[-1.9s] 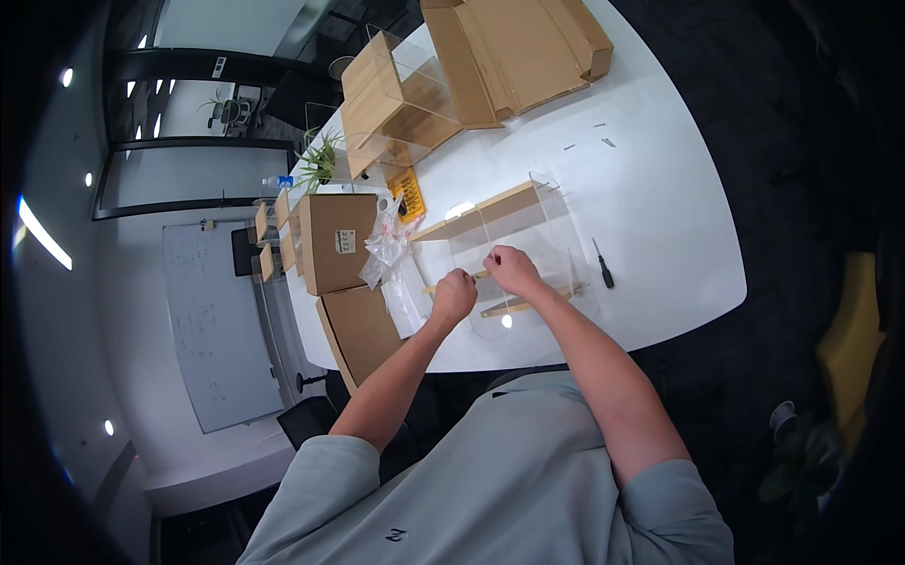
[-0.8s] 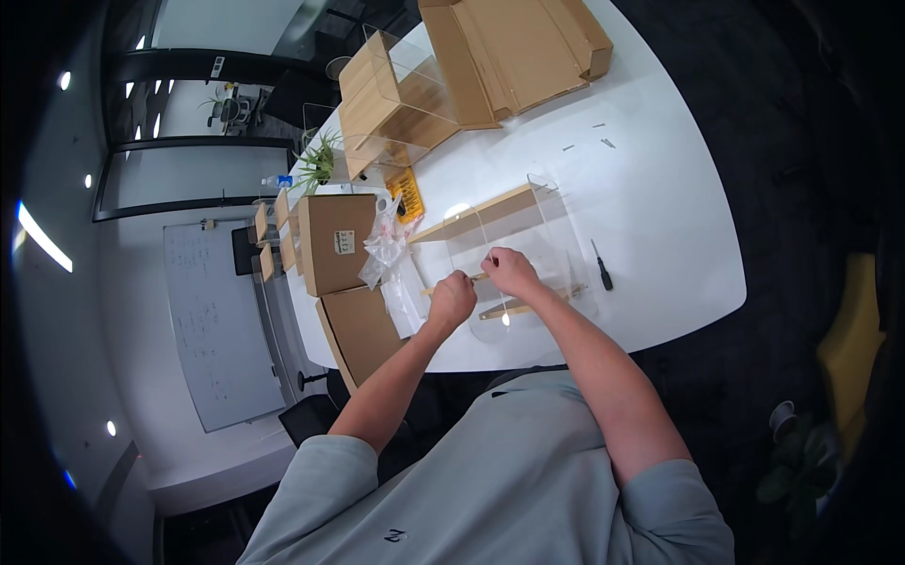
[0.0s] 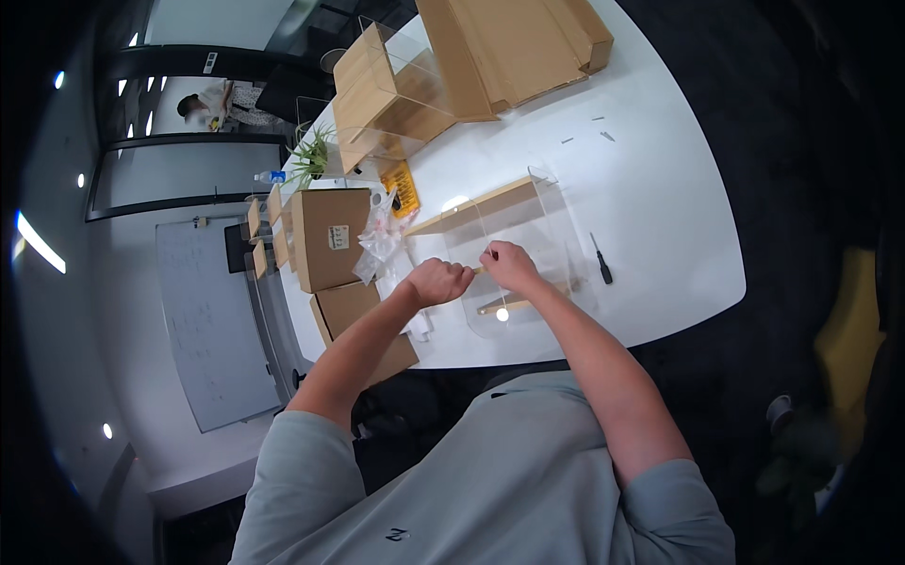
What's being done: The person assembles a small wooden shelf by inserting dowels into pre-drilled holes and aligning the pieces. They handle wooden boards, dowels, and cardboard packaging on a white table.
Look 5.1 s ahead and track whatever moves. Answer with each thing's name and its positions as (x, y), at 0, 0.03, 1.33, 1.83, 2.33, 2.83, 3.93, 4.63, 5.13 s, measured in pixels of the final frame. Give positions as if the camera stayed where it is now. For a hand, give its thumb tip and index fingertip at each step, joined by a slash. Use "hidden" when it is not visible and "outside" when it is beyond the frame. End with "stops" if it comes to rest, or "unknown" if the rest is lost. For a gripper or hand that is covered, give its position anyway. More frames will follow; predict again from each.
left hand: (457, 278)/(457, 275) (459, 278)/(458, 276) (462, 278)/(467, 287) (460, 276)/(467, 287) (462, 281)/(473, 286) (461, 287)/(459, 285) (463, 278)/(470, 288) (462, 276)/(470, 286) (461, 285)/(458, 285)

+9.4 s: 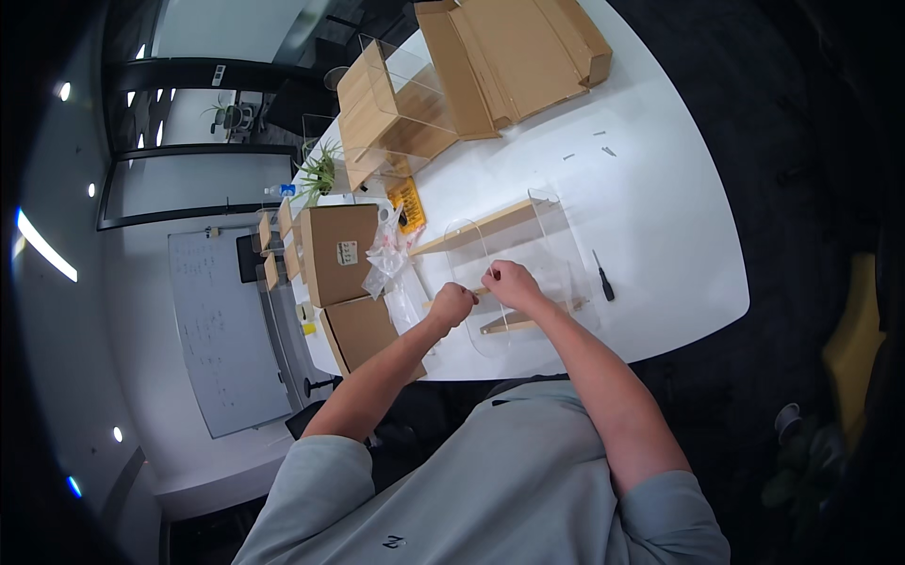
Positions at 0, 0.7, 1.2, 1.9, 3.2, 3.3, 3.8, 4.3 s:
small hand screwdriver: (474, 297) (474, 296) (475, 296) (469, 292) (478, 329) (477, 328) (483, 328) (485, 327)
left hand: (467, 292)/(474, 304) (467, 295)/(476, 305) (466, 291)/(470, 302) (463, 302)/(465, 300) (478, 333)/(474, 336) stops
right hand: (485, 279)/(492, 281) (483, 279)/(491, 282) (485, 279)/(491, 282) (486, 279)/(491, 282) (501, 319)/(513, 314) stops

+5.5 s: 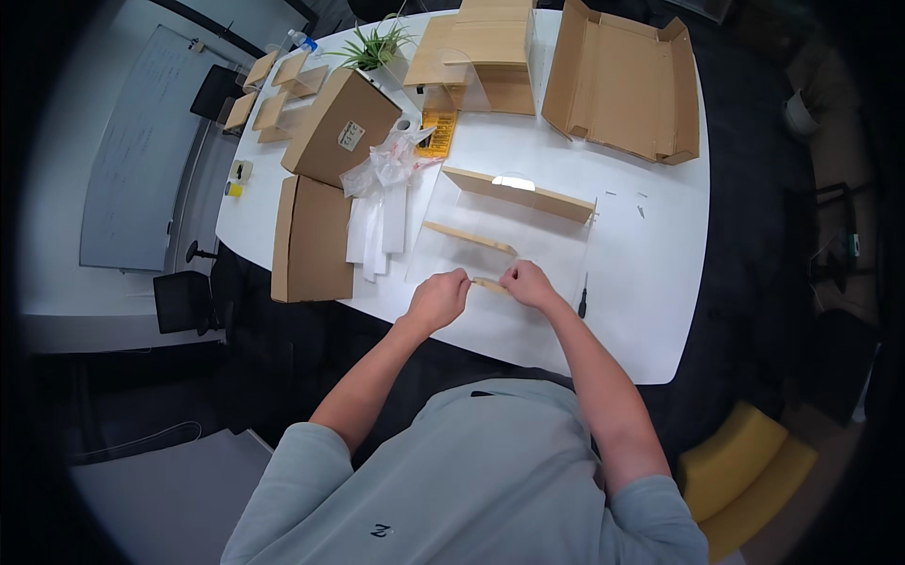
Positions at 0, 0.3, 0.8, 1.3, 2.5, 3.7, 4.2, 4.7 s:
small hand screwdriver: (470, 281) (484, 282) (484, 283) (482, 285) (489, 285) (470, 286) stops
left hand: (466, 282)/(461, 285) (480, 280)/(478, 289) (480, 281)/(478, 291) (474, 291)/(471, 293) (471, 287)/(471, 283) (466, 277)/(466, 290) (467, 278)/(469, 291) (472, 286)/(477, 292)
right hand: (501, 281)/(508, 286) (512, 275)/(520, 278) (510, 276)/(518, 278) (442, 530)/(439, 484) (512, 271)/(519, 276) stops

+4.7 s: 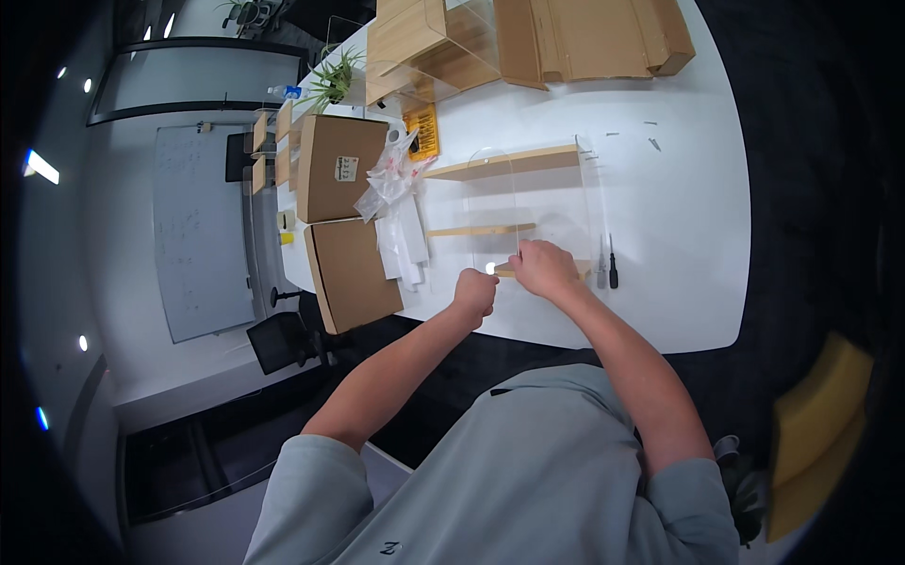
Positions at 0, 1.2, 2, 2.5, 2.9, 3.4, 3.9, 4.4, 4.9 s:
left hand: (488, 281)/(497, 284) (478, 281)/(474, 281) (481, 278)/(491, 284) (486, 285)/(482, 284) (475, 280)/(474, 278) (476, 282)/(475, 279) (477, 275)/(479, 279) (483, 275)/(490, 289) (484, 278)/(491, 283)
right hand: (516, 260)/(527, 261) (514, 259)/(525, 261) (514, 260)/(525, 260) (503, 263)/(513, 261) outside unknown

